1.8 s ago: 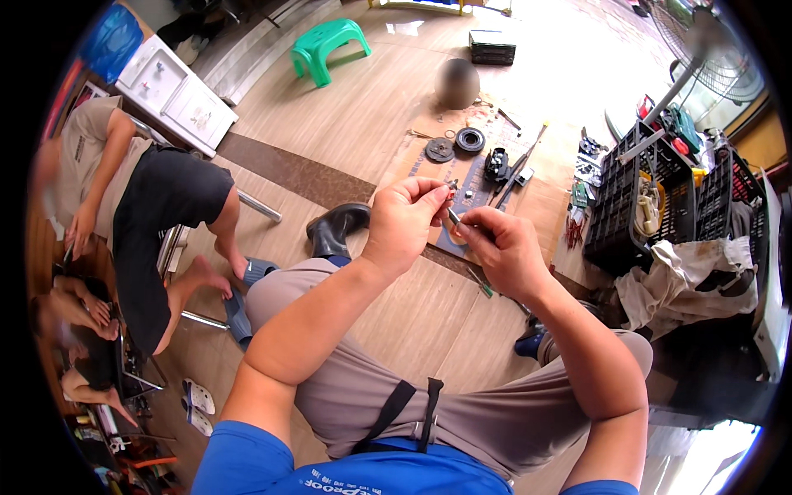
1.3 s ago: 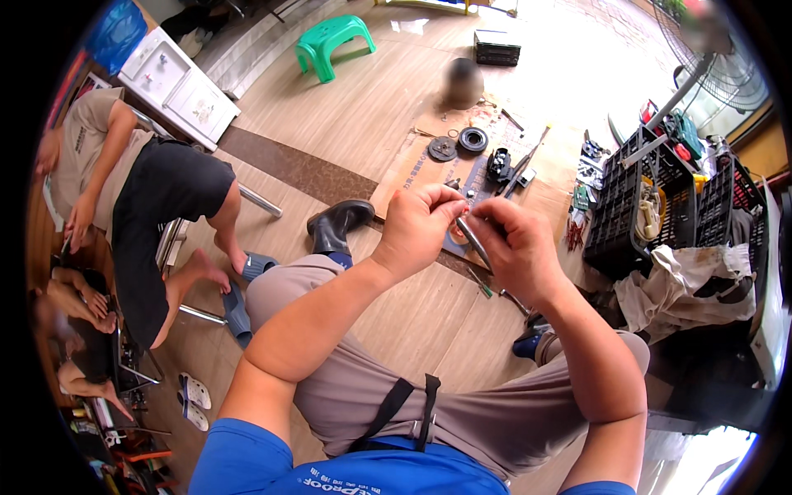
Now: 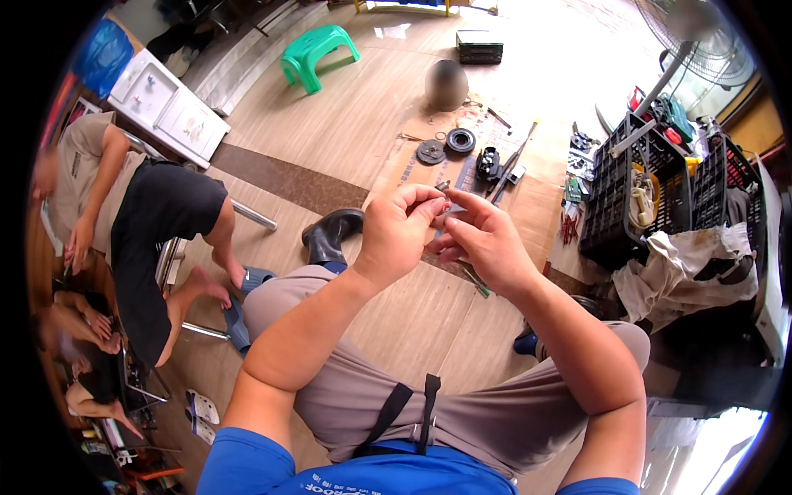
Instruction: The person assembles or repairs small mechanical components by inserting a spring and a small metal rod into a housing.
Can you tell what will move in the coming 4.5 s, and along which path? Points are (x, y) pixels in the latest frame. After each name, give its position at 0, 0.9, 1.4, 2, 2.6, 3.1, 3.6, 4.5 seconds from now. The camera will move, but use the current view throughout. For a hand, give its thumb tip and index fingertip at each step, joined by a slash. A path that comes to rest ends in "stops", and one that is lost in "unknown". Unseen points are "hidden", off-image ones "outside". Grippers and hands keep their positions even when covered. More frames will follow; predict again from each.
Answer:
small metal rod with red tip: (445, 226) (447, 223) (477, 252) (447, 225) (450, 230) (467, 250) (465, 249) (448, 221)
left hand: (439, 200)/(443, 200) (441, 203)/(444, 203) (458, 221)/(463, 218) (433, 191)/(438, 193) (436, 193)/(442, 197) (448, 212)/(453, 212) (447, 203)/(454, 204) (442, 203)/(442, 199)
right hand: (451, 215)/(440, 205) (453, 224)/(452, 217) (471, 205)/(471, 213) (451, 233)/(453, 231) (454, 233)/(457, 230) (468, 214)/(470, 212) (473, 215)/(470, 225) (458, 214)/(447, 201)

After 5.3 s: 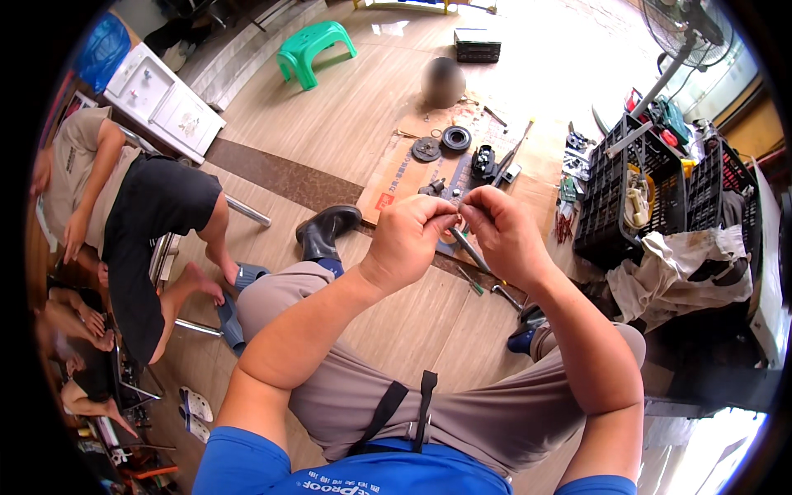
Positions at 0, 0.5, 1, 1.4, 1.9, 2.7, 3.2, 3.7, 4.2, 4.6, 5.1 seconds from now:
small metal rod with red tip: (469, 249) (458, 235) (449, 226) (470, 250) (468, 247) (444, 219) (447, 226) (473, 250) (449, 226) (464, 243) (475, 248)
left hand: (450, 215)/(451, 209) (442, 201)/(448, 201) (439, 194)/(443, 193) (450, 216)/(453, 214) (447, 210)/(454, 210) (439, 199)/(443, 200) (439, 205)/(441, 204) (452, 219)/(457, 217) (435, 198)/(436, 195) (439, 205)/(439, 199) (451, 215)/(455, 213)
right hand: (465, 208)/(466, 209) (459, 221)/(460, 227) (452, 232)/(453, 232) (471, 209)/(472, 209) (470, 214)/(469, 226) (449, 218)/(441, 213) (451, 225)/(452, 220) (468, 210)/(468, 214) (454, 235)/(454, 235) (465, 222)/(466, 225) (478, 208)/(475, 219)

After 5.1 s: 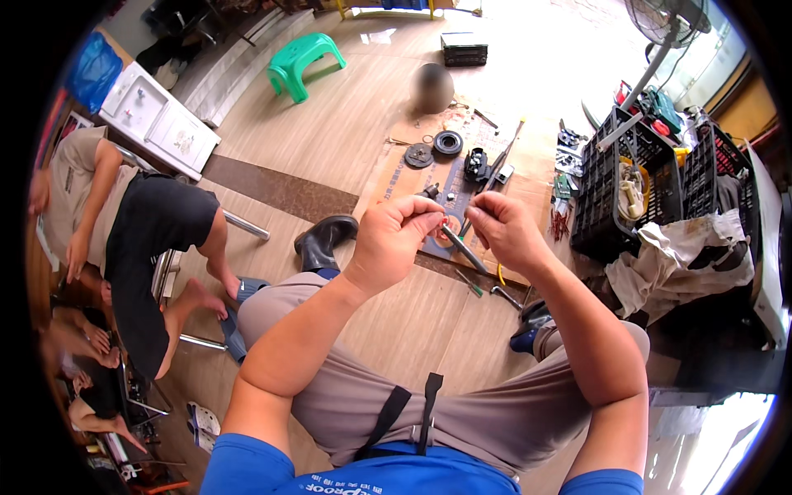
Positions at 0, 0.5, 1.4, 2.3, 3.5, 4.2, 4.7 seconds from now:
small metal rod with red tip: (465, 250) (456, 244) (442, 227) (453, 239) (455, 242) (442, 232) (468, 254)
left hand: (439, 218)/(444, 217) (429, 211)/(432, 206) (433, 212)/(435, 211) (438, 214)/(443, 215) (436, 211)/(441, 211) (430, 208)/(432, 209) (443, 225)/(448, 222)
right hand: (467, 210)/(465, 221) (479, 207)/(472, 197) (444, 231)/(445, 229) (452, 225)/(452, 236) (453, 228)/(454, 228) (449, 246)/(450, 242) (473, 207)/(472, 209)

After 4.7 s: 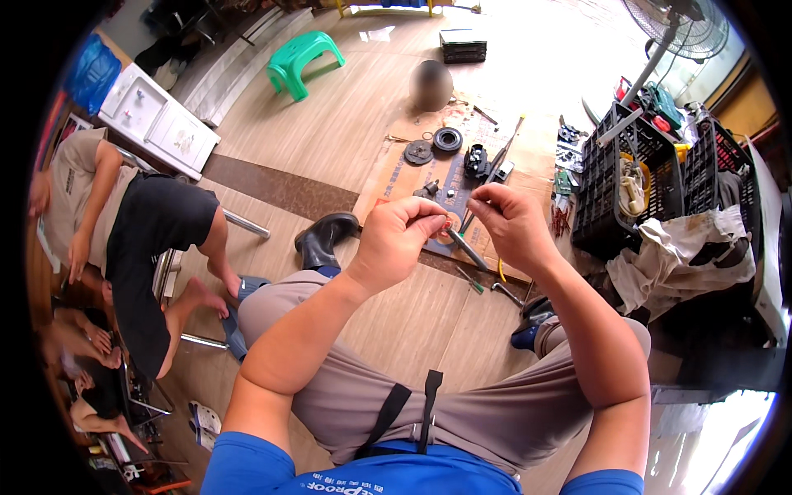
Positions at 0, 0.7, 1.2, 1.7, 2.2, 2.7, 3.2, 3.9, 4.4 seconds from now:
small metal rod with red tip: (468, 250) (445, 231) (472, 250) (456, 241) (438, 221) (441, 225) (457, 240) (442, 228) (443, 230)
left hand: (442, 221)/(447, 218) (430, 208)/(432, 204) (443, 223)/(450, 221) (425, 200)/(431, 202) (428, 204)/(432, 204) (432, 210)/(435, 208) (436, 216)/(439, 214) (430, 206)/(434, 205) (431, 207)/(435, 207)
right hand: (472, 203)/(471, 205) (454, 240)/(454, 236) (482, 195)/(481, 198) (493, 209)/(485, 206) (440, 224)/(435, 222) (445, 226)/(446, 223) (453, 218)/(454, 217) (445, 235)/(445, 233) (449, 235)/(450, 235)

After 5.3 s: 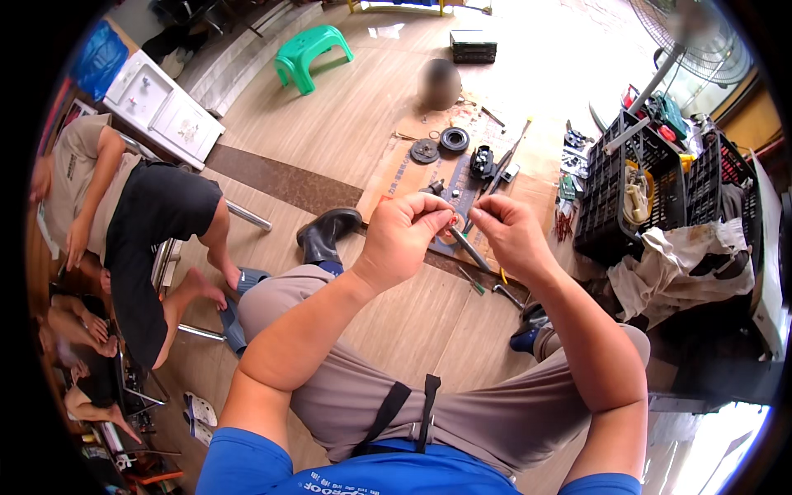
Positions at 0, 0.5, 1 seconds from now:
small metal rod with red tip: (469, 249) (458, 240) (445, 223)
right hand: (471, 210)/(469, 217) (475, 210)/(470, 196) (448, 230)/(446, 227)

